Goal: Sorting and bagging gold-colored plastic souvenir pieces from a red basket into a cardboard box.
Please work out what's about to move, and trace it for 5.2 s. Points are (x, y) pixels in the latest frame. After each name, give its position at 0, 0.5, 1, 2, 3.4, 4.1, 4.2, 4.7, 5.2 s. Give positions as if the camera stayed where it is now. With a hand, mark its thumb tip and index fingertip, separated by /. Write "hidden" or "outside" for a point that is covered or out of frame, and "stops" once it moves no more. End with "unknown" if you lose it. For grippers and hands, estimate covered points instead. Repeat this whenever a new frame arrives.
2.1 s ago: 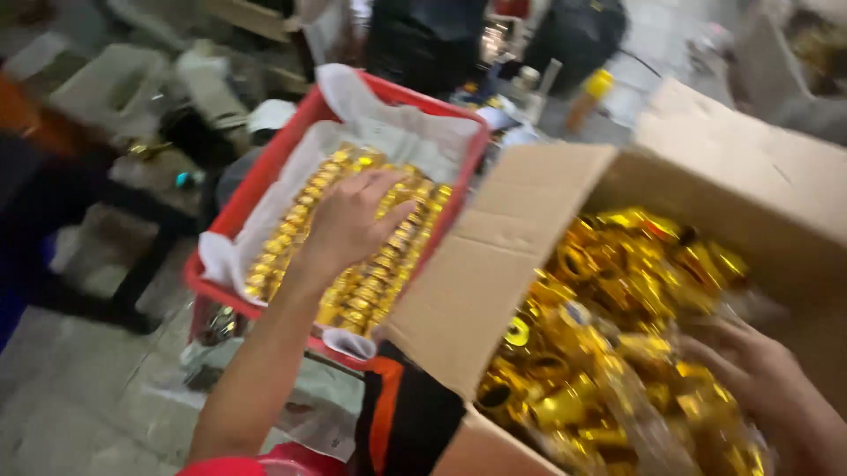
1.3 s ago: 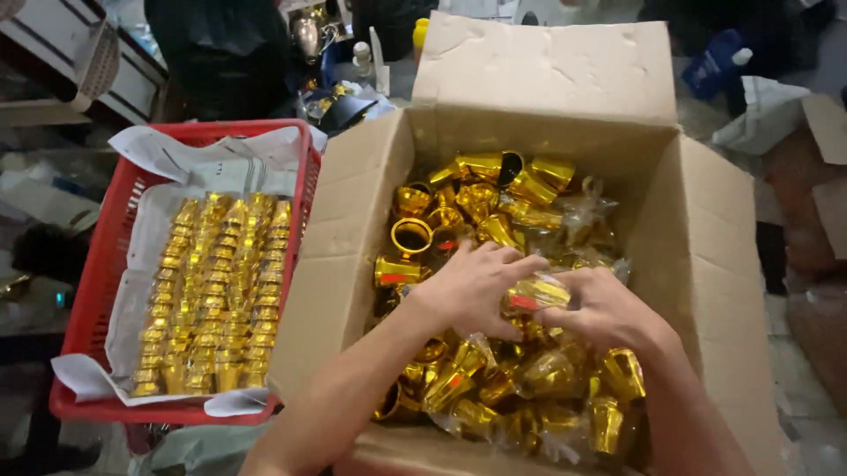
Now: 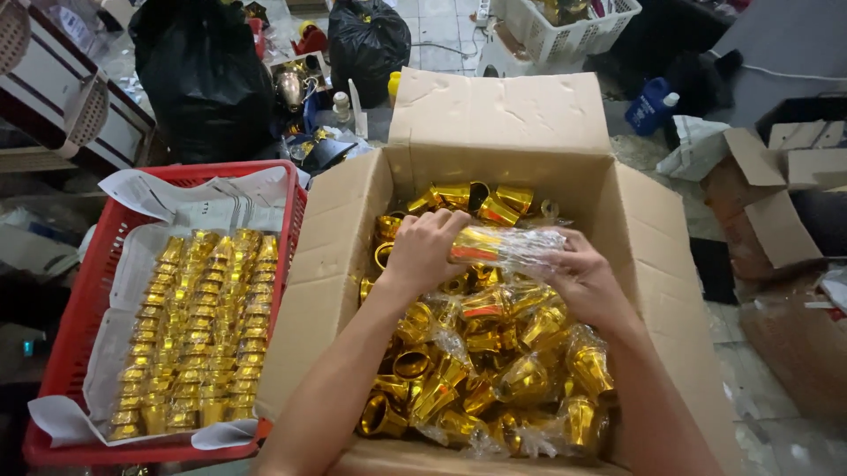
clear plastic bag with gold cups: (506, 247) (509, 264) (510, 274) (506, 237) (482, 222) (500, 238) (500, 238) (515, 248) (506, 270)
gold plastic cup with red label: hidden hidden hidden (559, 234) (538, 263) (585, 236) (581, 241) (558, 237) hidden
left hand: (468, 266)/(468, 225) (471, 278)/(471, 233) (476, 288)/(477, 241) (480, 281)/(456, 237) (457, 267)/(435, 224) (464, 265)/(449, 225) (463, 264)/(450, 223) (491, 285)/(474, 241) (514, 303)/(496, 258)
right hand: (538, 274)/(530, 260) (533, 280)/(514, 282) (517, 307)/(515, 269) (557, 260)/(568, 235) (546, 289)/(574, 235) (594, 236)/(588, 227) (589, 241)/(582, 237) (545, 267)/(556, 239) (525, 283)/(529, 251)

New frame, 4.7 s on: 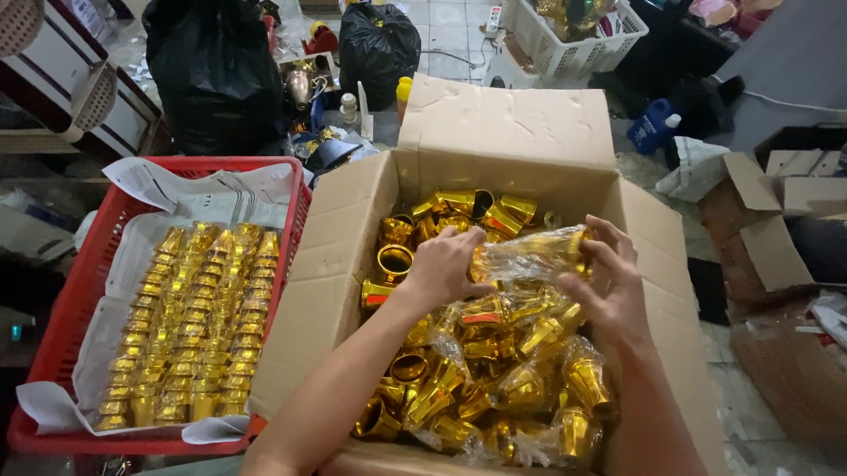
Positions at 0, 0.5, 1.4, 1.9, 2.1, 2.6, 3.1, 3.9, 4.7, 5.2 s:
clear plastic bag with gold cups: (520, 258) (510, 279) (521, 256) (537, 274) (529, 273) (533, 277) (521, 254) (498, 213) (518, 240) (513, 252)
gold plastic cup with red label: hidden hidden hidden hidden hidden hidden hidden (587, 199) (569, 226) (539, 250)
left hand: (493, 293)/(479, 249) (515, 312)/(499, 267) (484, 295)/(472, 251) (502, 301)/(501, 262) (491, 316)/(485, 262) (465, 270)/(484, 248) (454, 240)/(468, 226) (446, 250)/(442, 207) (479, 269)/(469, 228) (509, 284)/(499, 242)
right hand: (551, 278)/(563, 251) (528, 292)/(534, 262) (556, 259)/(559, 275) (581, 247)/(576, 262) (598, 246)/(579, 261) (565, 302)/(560, 287) (584, 265)/(589, 250) (593, 203)/(594, 202) (600, 221)/(576, 210) (534, 251)/(538, 239)

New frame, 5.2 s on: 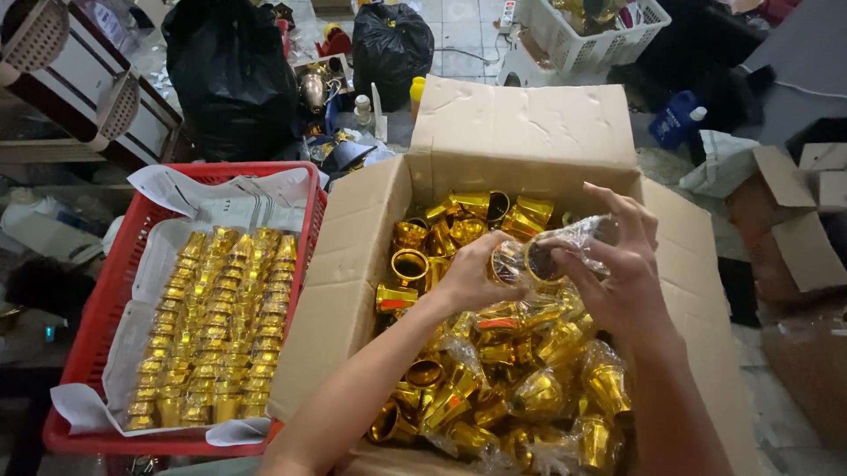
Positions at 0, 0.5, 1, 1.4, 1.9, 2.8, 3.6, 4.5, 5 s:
clear plastic bag with gold cups: (529, 258) (547, 278) (550, 266) (545, 271) (534, 229) (505, 209) (522, 247) (531, 264) (537, 262)
gold plastic cup with red label: (556, 257) (555, 278) (551, 271) (536, 281) (510, 252) (471, 225) hidden hidden hidden
gold plastic cup with red label: hidden hidden hidden hidden hidden (578, 222) (576, 238) (575, 249) (549, 254)
left hand: (526, 290)/(515, 246) (540, 334)/(541, 262) (541, 320)/(539, 265) (533, 325)/(534, 253) (512, 288)/(504, 243) (471, 250)/(453, 213) (478, 274)/(485, 238) (495, 296)/(496, 257) (518, 307)/(511, 261)
right hand: (551, 257)/(556, 246) (559, 253)/(561, 253) (573, 262)/(579, 242) (554, 262)/(560, 256) (614, 226)/(609, 221) (554, 237)/(564, 237) (590, 230)/(574, 234) (559, 248)/(573, 254) (543, 269)/(558, 256)

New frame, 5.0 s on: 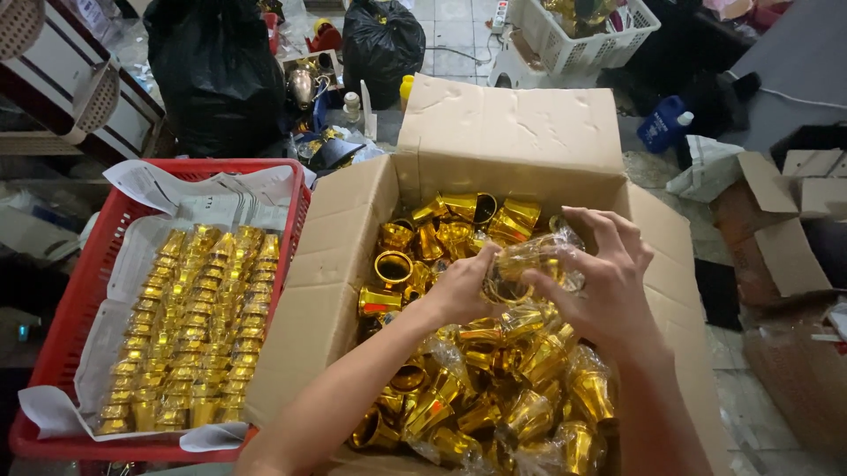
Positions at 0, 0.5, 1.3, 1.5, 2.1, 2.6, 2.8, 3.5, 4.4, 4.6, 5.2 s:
clear plastic bag with gold cups: (524, 267) (528, 262) (542, 276) (532, 279) (404, 182) (421, 186) (431, 185) (476, 206) (510, 255) (513, 265) (514, 275)
gold plastic cup with red label: (536, 259) (515, 276) (531, 292) (522, 296) (395, 200) (412, 196) (421, 198) (448, 223) hidden hidden hidden
gold plastic cup with red label: hidden hidden hidden hidden (438, 287) (438, 287) (440, 283) (541, 245) (564, 243) (540, 253) (531, 253)
left hand: (504, 312)/(498, 265) (501, 311)/(504, 266) (522, 339)/(532, 272) (525, 341)/(526, 283) (425, 219)/(384, 189) (437, 216)/(397, 180) (442, 221)/(404, 179) (454, 254)/(437, 205) (469, 280)/(482, 239) (484, 296)/(493, 251) (510, 319)/(508, 263)
right hand: (530, 275)/(545, 261) (534, 292)/(545, 266) (591, 237)/(579, 246) (583, 246)/(571, 250) (469, 300)/(471, 296) (425, 317)/(430, 291) (437, 310)/(442, 302) (533, 241)/(541, 254) (574, 237)/(560, 241) (552, 251)/(551, 271) (536, 273)/(539, 267)

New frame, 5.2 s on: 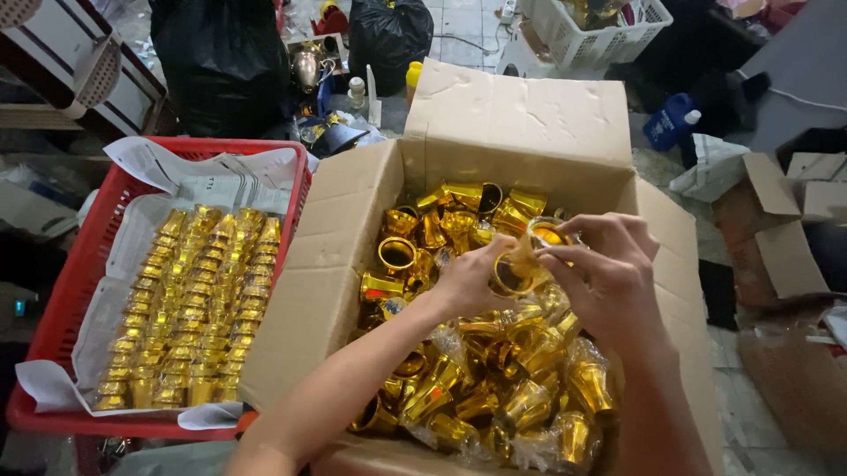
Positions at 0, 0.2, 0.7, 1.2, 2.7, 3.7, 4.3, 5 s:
clear plastic bag with gold cups: (520, 264) (517, 266) (510, 260) (488, 262) (529, 266) (421, 190) (446, 191) (479, 205)
gold plastic cup with red label: (541, 242) (535, 244) (513, 253) (486, 253) (533, 260) (414, 173) (440, 190) (464, 210)
gold plastic cup with red label: hidden hidden hidden hidden hidden hidden (500, 301) (606, 185)
left hand: (514, 308)/(514, 253) (509, 304)/(515, 251) (518, 291)/(502, 229) (478, 230)/(467, 249) (527, 314)/(525, 257) (460, 237)/(428, 183) (466, 231)/(441, 179) (472, 242)/(454, 197)
right hand: (544, 262)/(548, 257) (531, 275)/(539, 256) (544, 267)/(544, 260) (516, 275)/(516, 268) (571, 254)/(574, 254) (503, 272)/(515, 250) (499, 315)/(502, 288) (622, 221)/(622, 136)

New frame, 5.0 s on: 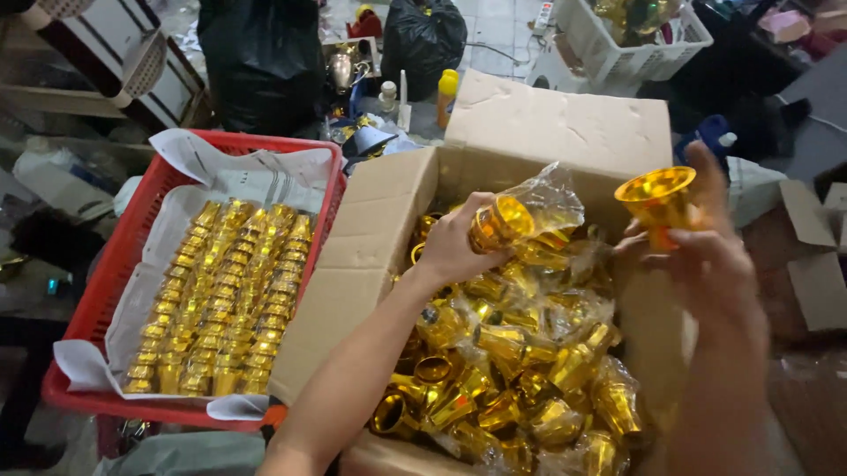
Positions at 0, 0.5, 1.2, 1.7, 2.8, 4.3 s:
clear plastic bag with gold cups: (521, 216) (543, 245) (549, 250) (540, 257) (535, 268) (530, 259)
gold plastic cup with red label: (507, 219) (522, 246) hidden hidden hidden hidden
gold plastic cup with red label: (659, 204) (647, 227) (579, 246) (547, 244) (536, 265) (532, 256)
left hand: (512, 251)/(496, 206) (518, 276)/(513, 221) (519, 281)/(522, 230) (536, 289)/(536, 245) (549, 305)/(546, 239) (549, 293)/(531, 249)
right hand: (676, 241)/(678, 156) (659, 218)/(658, 202) (611, 233)/(579, 250) (582, 249)/(594, 217) (545, 255)/(560, 239) (530, 272)/(530, 280)

